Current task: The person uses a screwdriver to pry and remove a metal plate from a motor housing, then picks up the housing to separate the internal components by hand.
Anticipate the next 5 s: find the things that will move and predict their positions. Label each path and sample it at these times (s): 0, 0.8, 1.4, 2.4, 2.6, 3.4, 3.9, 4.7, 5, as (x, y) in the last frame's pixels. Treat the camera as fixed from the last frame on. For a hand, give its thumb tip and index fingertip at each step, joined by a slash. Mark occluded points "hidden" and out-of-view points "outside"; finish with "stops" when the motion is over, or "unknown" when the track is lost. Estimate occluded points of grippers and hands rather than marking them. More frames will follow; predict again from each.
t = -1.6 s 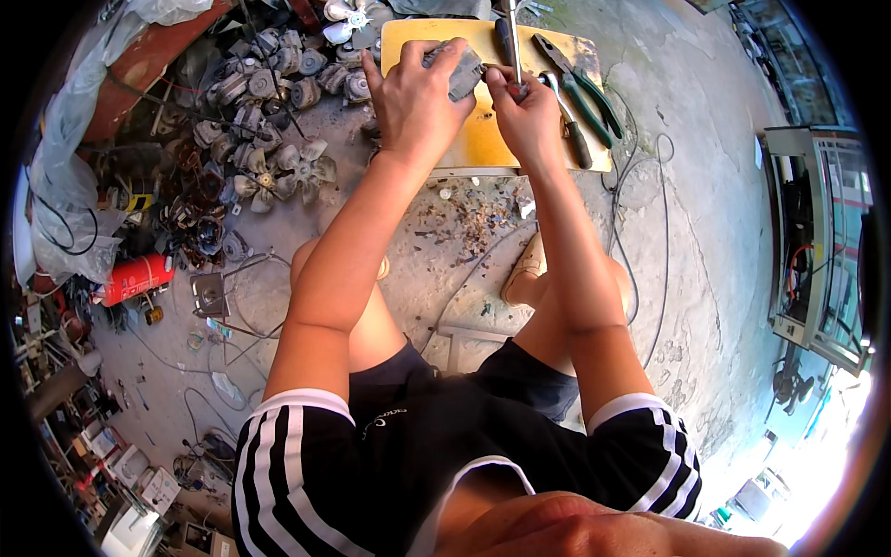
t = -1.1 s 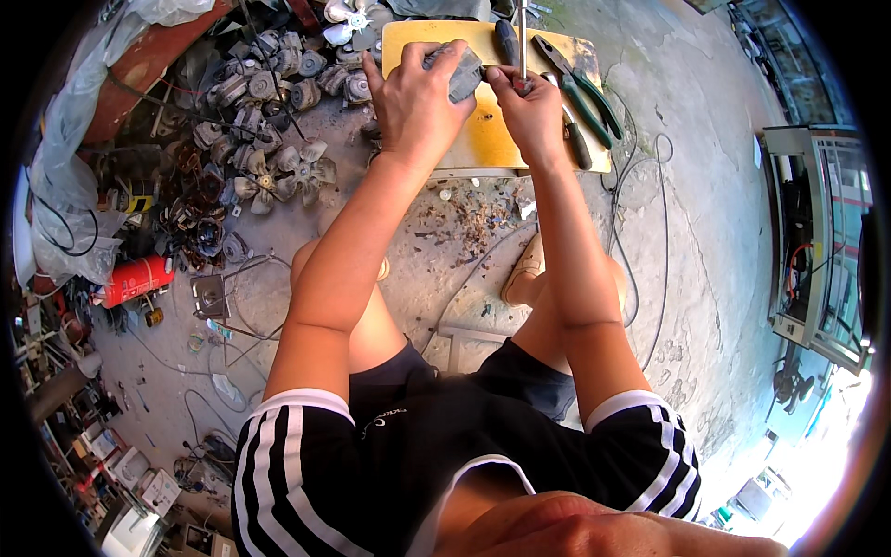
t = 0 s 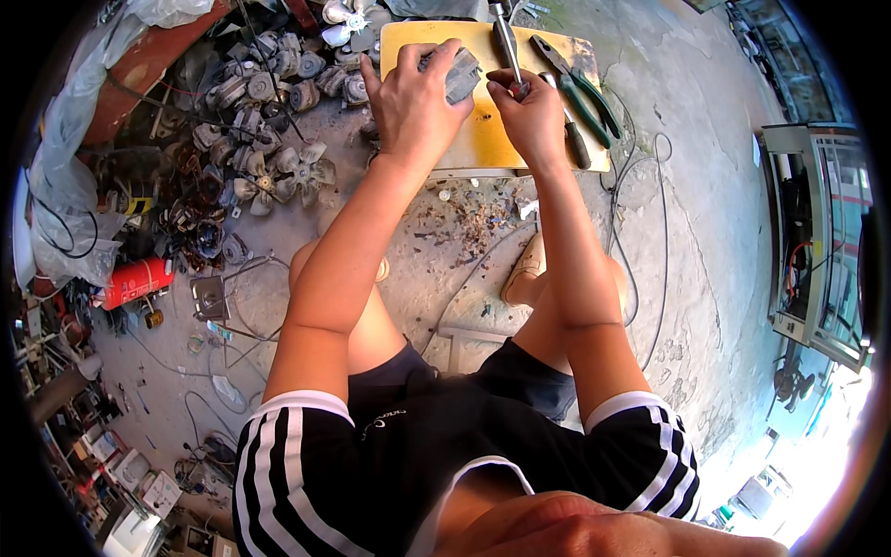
red-handled socket screwdriver: (514, 64) (529, 74) (530, 74) (497, 75) (506, 73) (529, 79) (469, 136) (482, 101) (482, 101)
long thin motor bolt: (482, 72) (479, 73) (478, 74) (439, 41) (430, 22) (505, 95) (501, 119) stops
left hand: (465, 93)/(455, 42) (466, 94)/(450, 39) (469, 93)/(451, 42) (459, 40)/(452, 41) (423, 13)/(423, 17) (456, 121)/(422, 50) (443, 118)/(398, 55) stops
right hand: (490, 82)/(495, 77) (488, 85)/(481, 74) (490, 89)/(480, 76) (454, 100)/(475, 75) (470, 90)/(479, 72) (501, 103)/(518, 103) (462, 155)/(472, 143) (485, 118)/(492, 107) (486, 123)/(492, 114)

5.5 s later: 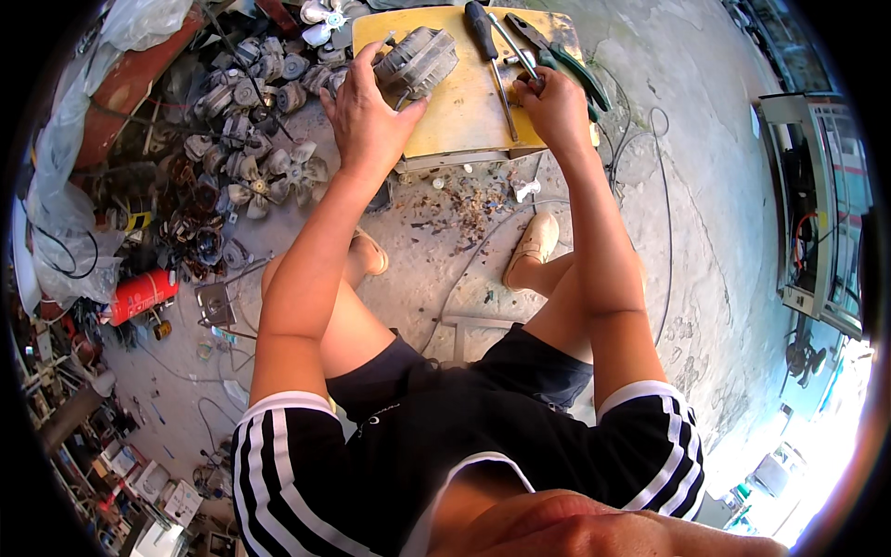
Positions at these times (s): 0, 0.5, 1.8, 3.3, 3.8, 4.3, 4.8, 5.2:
grey metal fan motor: (416, 65) (420, 62) (392, 41) stops
red-handled socket screwdriver: (522, 60) (579, 57) (477, 72) (480, 75) (478, 74) (481, 68) (473, 75) (479, 75)
left hand: (423, 100)/(378, 44) (429, 94)/(394, 44) (413, 57)/(384, 11) (421, 55)/(388, 11) (418, 54)/(384, 12) stops
right hand: (514, 83)/(526, 78) (598, 44)/(580, 46) (498, 71)/(470, 83) (506, 72)/(480, 88) (495, 70)/(474, 91) (482, 88)/(497, 82) (500, 80)/(478, 91) (499, 70)/(485, 96)

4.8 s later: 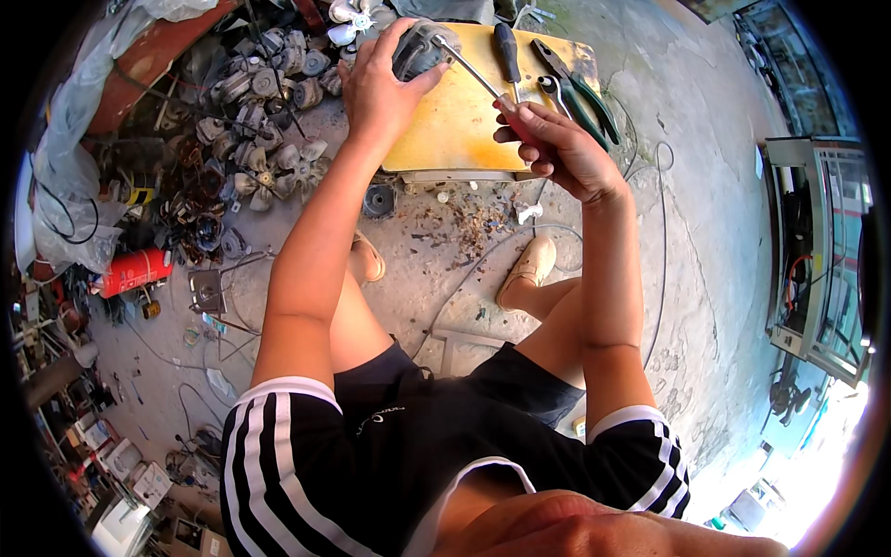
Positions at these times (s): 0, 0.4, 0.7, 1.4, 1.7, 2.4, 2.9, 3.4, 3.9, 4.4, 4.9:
red-handled socket screwdriver: (497, 96) (502, 96) (509, 91) (505, 96) (512, 90) (506, 99) (509, 91) (514, 88) (513, 93) (511, 89) (517, 85)
right hand: (523, 105)/(499, 112) (523, 94)/(505, 117) (520, 97)/(516, 112) (512, 98)/(507, 119) (516, 100)/(519, 107) (516, 95)/(504, 119) (527, 93)/(512, 107) (525, 95)/(520, 100) (528, 95)/(510, 106) (521, 92)/(521, 95) (517, 100)/(534, 101)

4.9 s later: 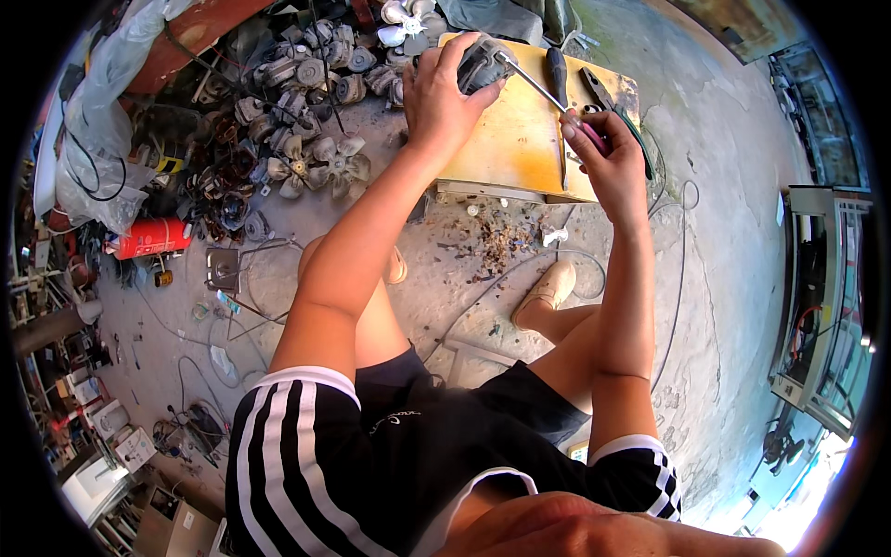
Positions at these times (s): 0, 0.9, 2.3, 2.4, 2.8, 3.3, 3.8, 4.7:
right hand: (563, 126)/(577, 129) (571, 125)/(584, 124) (565, 120)/(564, 131) (568, 122)/(555, 136) (562, 131)/(586, 127) (560, 130)/(566, 135) (569, 121)/(583, 135) (574, 125)/(553, 149)

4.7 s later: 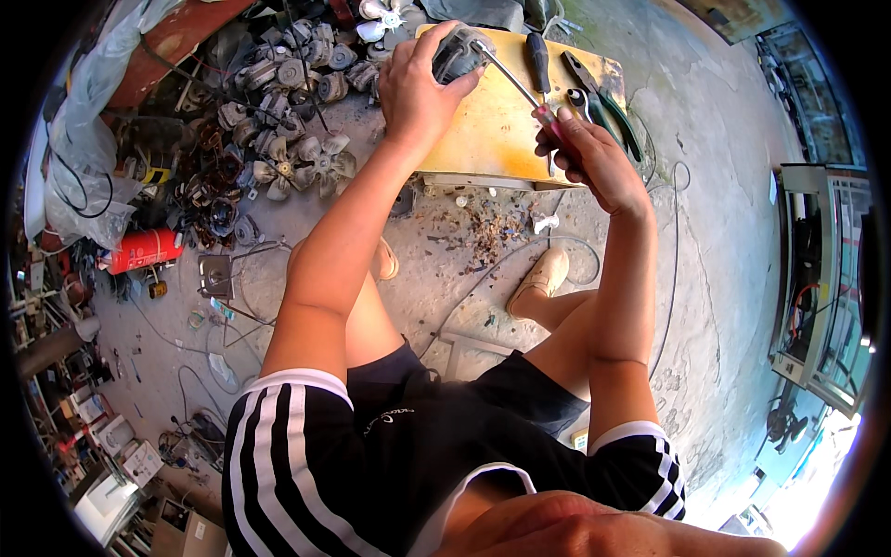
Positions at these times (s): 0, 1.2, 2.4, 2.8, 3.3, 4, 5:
right hand: (557, 110)/(537, 135) (557, 110)/(535, 129) (544, 114)/(565, 113) (554, 107)/(547, 114) (545, 112)/(564, 101) (542, 117)/(550, 109) (539, 116)/(558, 106)

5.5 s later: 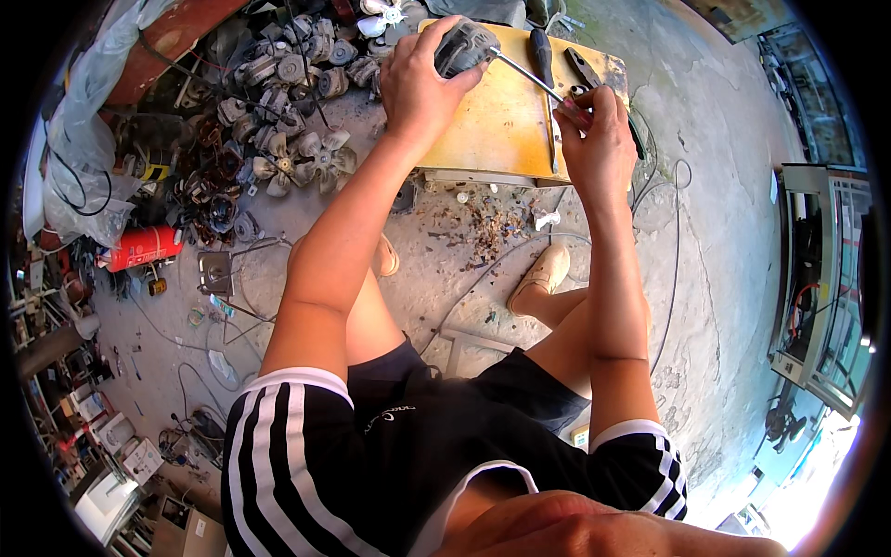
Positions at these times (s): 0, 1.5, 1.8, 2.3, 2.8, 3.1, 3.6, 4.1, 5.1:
grey metal fan motor: (464, 50) (464, 51) (457, 55) (445, 64) (432, 75) (433, 75) (423, 76) (461, 59) (482, 68)
red-handled socket screwdriver: (560, 100) (653, 110) (650, 158) hidden hidden hidden hidden hidden hidden
small dark metal fastener: hidden hidden hidden hidden hidden (534, 228) (538, 233) (474, 234) hidden
left hand: (482, 71)/(457, 23) (476, 67)/(448, 16) (475, 65)/(452, 15) (476, 65)/(458, 14) (473, 72)/(457, 19) (472, 77)/(449, 22) (468, 75)/(454, 20) (468, 74)/(451, 21) (489, 95)/(476, 41)
right hand: (557, 108)/(583, 107) (681, 95)/(686, 100) (657, 109)/(651, 128) (550, 241)/(550, 240) (526, 235)/(529, 235) (527, 237)/(531, 235) (529, 233)/(531, 236) (474, 240)/(476, 234) (522, 79)/(527, 50)

